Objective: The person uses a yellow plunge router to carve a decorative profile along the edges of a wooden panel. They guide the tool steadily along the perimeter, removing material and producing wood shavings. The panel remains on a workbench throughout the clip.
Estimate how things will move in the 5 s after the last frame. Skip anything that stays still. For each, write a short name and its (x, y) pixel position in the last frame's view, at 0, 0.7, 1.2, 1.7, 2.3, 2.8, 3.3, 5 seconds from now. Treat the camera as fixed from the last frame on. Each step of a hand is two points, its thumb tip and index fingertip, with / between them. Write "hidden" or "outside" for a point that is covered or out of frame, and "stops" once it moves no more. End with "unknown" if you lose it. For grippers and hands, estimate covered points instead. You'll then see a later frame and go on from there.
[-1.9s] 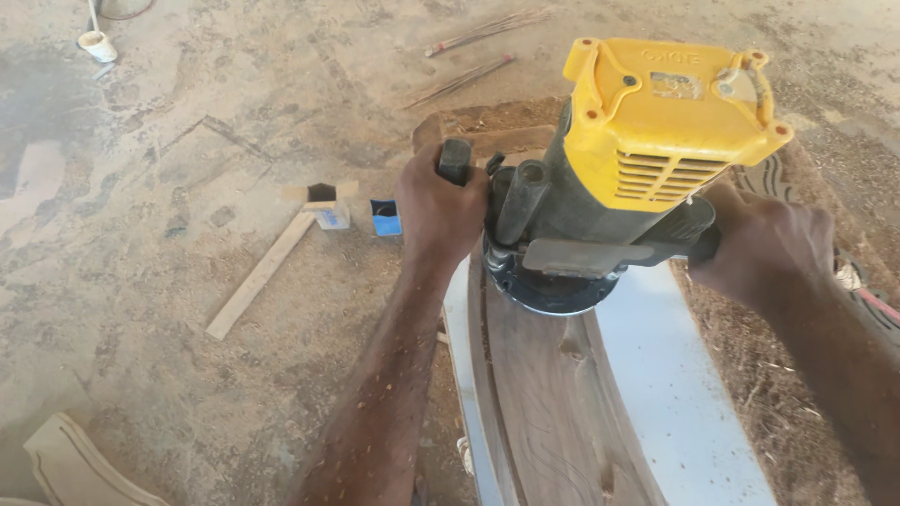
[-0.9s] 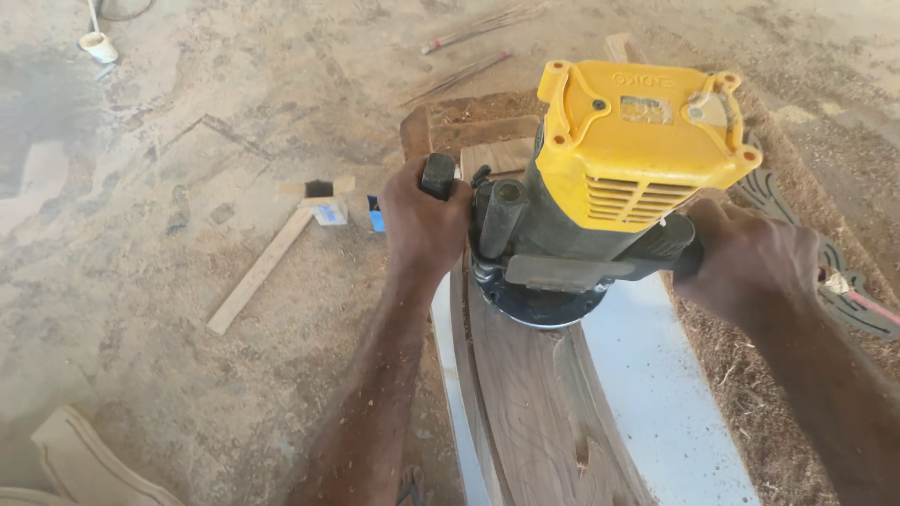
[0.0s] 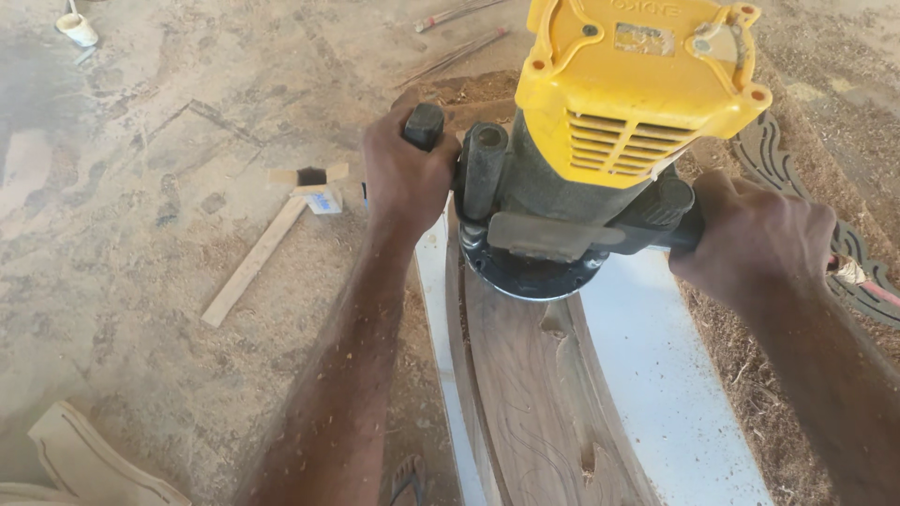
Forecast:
yellow and black plunge router: (584, 152) (575, 120) (594, 171) (594, 183) (586, 139) (585, 101) (604, 104) (589, 149)
left hand: (444, 139)/(435, 143) (439, 108)/(432, 109) (445, 159)/(438, 163) (444, 173)/(438, 177) (441, 125)/(432, 130) (455, 81)/(444, 74) (466, 65)/(457, 67) (498, 51)/(471, 73)
right hand: (684, 232)/(706, 215) (670, 208)/(692, 185) (689, 243)/(715, 231) (695, 255)/(719, 244) (678, 218)/(703, 203) (677, 194)/(700, 174) (694, 183)/(717, 175) (673, 203)/(692, 177)

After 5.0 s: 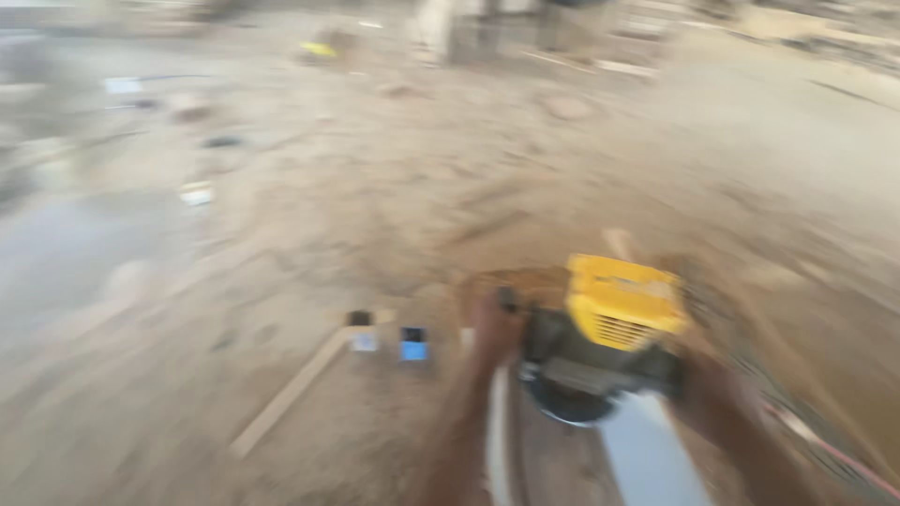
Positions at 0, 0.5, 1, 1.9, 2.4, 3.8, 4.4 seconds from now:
yellow and black plunge router: (602, 340) (642, 331) (678, 323) (691, 316) (684, 305) (671, 308) (666, 314)
left hand: (546, 289)/(528, 295) (447, 244)/(430, 235) (601, 282)/(576, 280) (602, 282)/(591, 283) (586, 279)/(576, 278) (566, 292)/(557, 288) (560, 300)/(550, 298)

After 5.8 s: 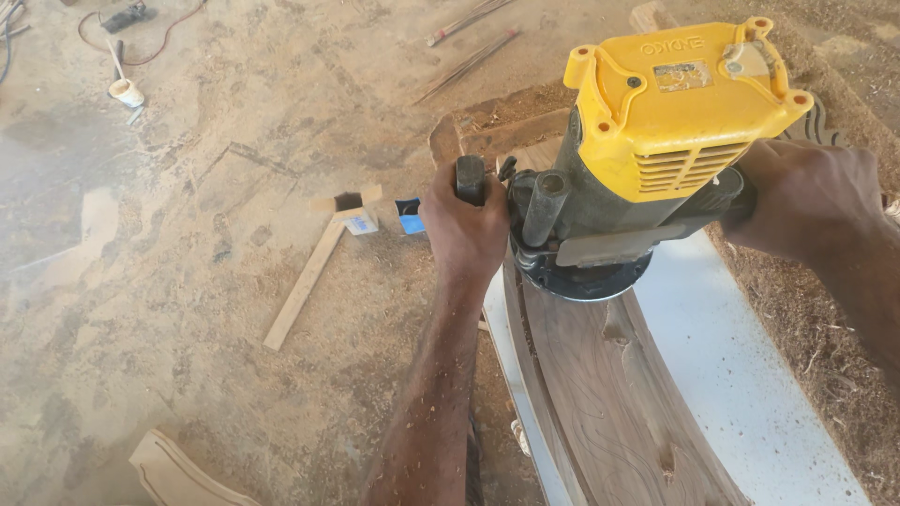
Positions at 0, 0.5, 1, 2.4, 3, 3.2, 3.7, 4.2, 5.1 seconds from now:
yellow and black plunge router: (636, 169) (633, 174) (638, 178) (661, 182) (676, 165) (679, 161) (676, 151) (664, 142) (654, 129)
left hand: (490, 178)/(480, 177) (489, 182)/(481, 181) (492, 185)/(483, 182) (506, 184)/(494, 183) (516, 173)/(507, 176) (519, 168)/(508, 167) (522, 161)/(511, 165) (520, 152)/(510, 156) (515, 143)/(505, 142)
right hand: (743, 192)/(748, 179) (740, 198)/(751, 185) (743, 201)/(762, 193) (747, 199)/(752, 177) (754, 194)/(746, 168) (754, 188)/(742, 153) (750, 182)/(745, 148) (739, 167)/(746, 150) (740, 154)/(756, 144)

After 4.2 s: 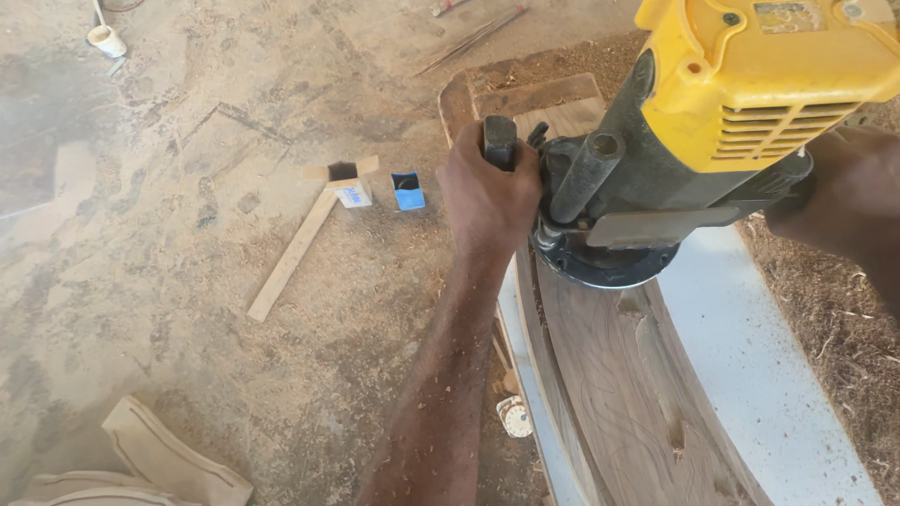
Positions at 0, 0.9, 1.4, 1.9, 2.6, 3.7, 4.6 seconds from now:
yellow and black plunge router: (686, 143) (675, 127) (674, 117) (669, 109) (673, 95) (729, 82) (752, 168)
left hand: (519, 142)/(506, 146) (514, 131)/(503, 129) (518, 121)/(508, 121) (518, 114)/(509, 113) (528, 97)/(518, 101) (589, 78)/(578, 80) (623, 141)/(613, 133)
right hand: (765, 178)/(776, 160) (767, 164)/(786, 154) (765, 158)/(780, 144) (765, 153)/(778, 141) (754, 159)/(788, 142) (804, 172)/(829, 148) (824, 234)/(849, 218)

